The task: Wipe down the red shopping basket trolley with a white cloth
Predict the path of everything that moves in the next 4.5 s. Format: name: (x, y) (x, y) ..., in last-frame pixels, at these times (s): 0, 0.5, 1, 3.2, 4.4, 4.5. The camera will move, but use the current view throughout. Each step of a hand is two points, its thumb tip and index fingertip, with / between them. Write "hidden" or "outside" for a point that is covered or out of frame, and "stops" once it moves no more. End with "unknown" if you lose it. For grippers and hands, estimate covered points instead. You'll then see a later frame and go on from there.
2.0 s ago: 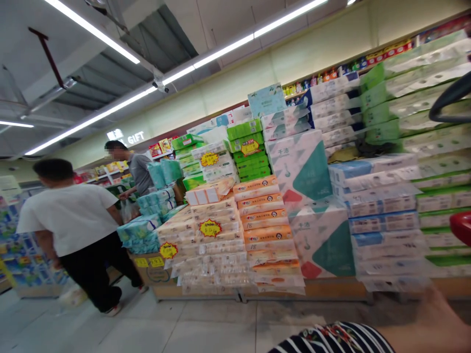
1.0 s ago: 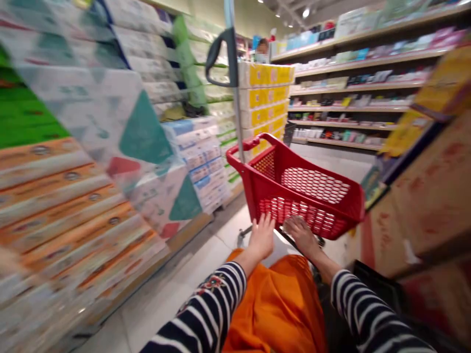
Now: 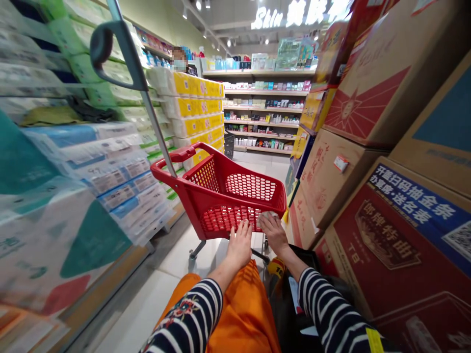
white cloth: (268, 219) (243, 209) (224, 200) hidden (260, 229) (260, 223)
red shopping basket trolley: (230, 196) (231, 195) (231, 193) (239, 197) (228, 196) (227, 194)
left hand: (249, 245)/(251, 225) (227, 233)/(228, 214) (205, 231)/(206, 212) (205, 215)/(202, 195) (242, 244)/(247, 224) (243, 244)/(249, 224)
right hand: (265, 227)/(259, 221) (241, 217)/(233, 212) (224, 210)/(215, 204) unknown

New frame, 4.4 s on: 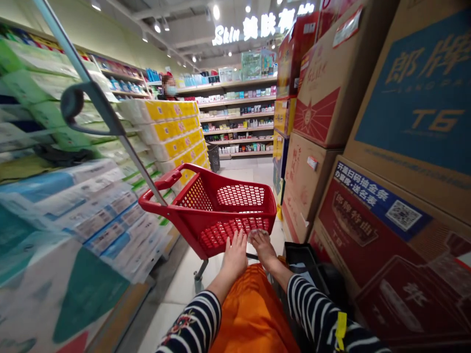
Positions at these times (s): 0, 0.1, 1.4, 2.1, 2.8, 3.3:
white cloth: (258, 235) (257, 229) (227, 217) (208, 224) (187, 233) (227, 207)
left hand: (244, 255)/(245, 234) (245, 255)/(247, 234) (215, 243)/(213, 224) (192, 248)/(191, 228) (168, 255)/(164, 235) (194, 222)/(191, 203)
right hand: (255, 239)/(248, 233) (259, 236)/(252, 229) (225, 229)/(220, 223) (209, 233)/(201, 231) (184, 242)/(178, 239) (227, 218)/(223, 211)

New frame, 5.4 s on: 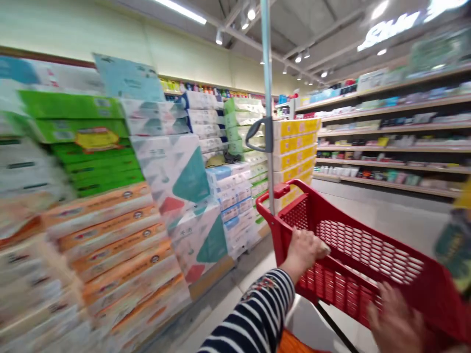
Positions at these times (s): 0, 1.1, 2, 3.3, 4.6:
white cloth: (321, 249) (281, 218) (324, 247) (327, 250) (382, 289)
red shopping basket trolley: (353, 265) (335, 252) (333, 247) (331, 244) (324, 243)
left hand: (327, 254)/(323, 244) (295, 232)/(299, 225) (327, 262)/(327, 243) (305, 255)/(314, 239) (311, 261)/(316, 242)

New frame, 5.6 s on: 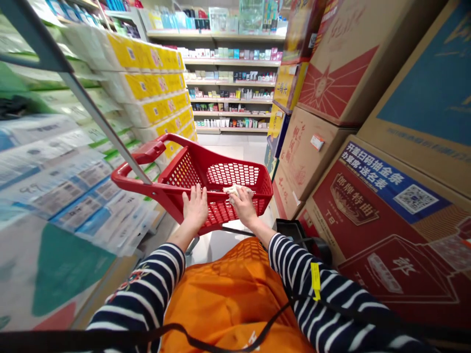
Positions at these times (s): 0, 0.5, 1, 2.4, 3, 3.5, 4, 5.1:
white cloth: (236, 191) (253, 192) (255, 194) (227, 193) (208, 189) (204, 190) (204, 187) (211, 188)
red shopping basket trolley: (210, 188) (210, 186) (214, 186) (213, 186) (217, 187) (218, 189) (218, 190) (223, 186)
left hand: (202, 201)/(204, 187) (204, 204)/(204, 188) (204, 205)/(204, 188) (204, 205)/(203, 188) (222, 197)/(226, 184) (203, 193)/(208, 184) (203, 192)/(207, 185) (209, 191)/(215, 188)
right hand: (236, 200)/(232, 194) (263, 194)/(258, 188) (258, 193)/(256, 184) (238, 196)/(233, 189) (221, 198)/(216, 184) (248, 208)/(241, 194) (250, 206)/(245, 192) (260, 205)/(253, 189)

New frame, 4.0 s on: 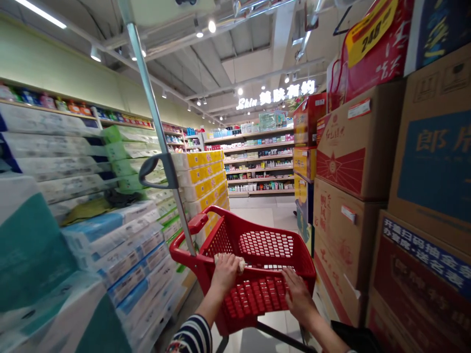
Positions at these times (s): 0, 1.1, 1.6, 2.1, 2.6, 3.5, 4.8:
white cloth: (237, 264) (244, 265) (208, 230) (181, 237) (172, 201) (193, 261) (188, 227)
red shopping basket trolley: (252, 269) (257, 264) (248, 278) (248, 278) (241, 277) stops
left hand: (236, 270)/(240, 261) (242, 269)/(248, 265) (199, 227)/(197, 215) (181, 229)/(185, 219) (202, 260)/(200, 245) (189, 286)/(186, 263) (191, 278)/(188, 254)
right hand: (290, 294)/(281, 273) (302, 295)/(290, 269) (258, 261)/(252, 244) (184, 254)/(179, 227) (178, 205)/(171, 202) (196, 257)/(189, 254) (196, 233)/(186, 230)

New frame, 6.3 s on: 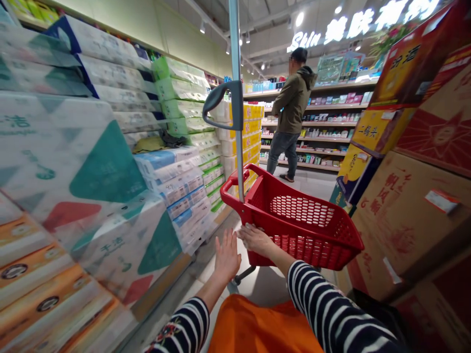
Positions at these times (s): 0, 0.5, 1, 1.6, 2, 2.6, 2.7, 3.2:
white cloth: (241, 233) (248, 222) (252, 221) (253, 208) (290, 222) (324, 235) (316, 231) (339, 233)
left hand: (238, 252)/(236, 232) (237, 240)/(236, 220) (253, 219)/(257, 216) (247, 215)/(251, 200) (258, 223)/(262, 207) (259, 227)/(263, 210) (261, 228)/(265, 211) (263, 231)/(267, 212)
right hand: (244, 240)/(238, 234) (245, 230)/(238, 225) (252, 232)/(248, 215) (254, 213)/(249, 206) (294, 231)/(287, 218) (325, 242)/(318, 227) (319, 239)/(313, 225) (340, 242)/(336, 228)

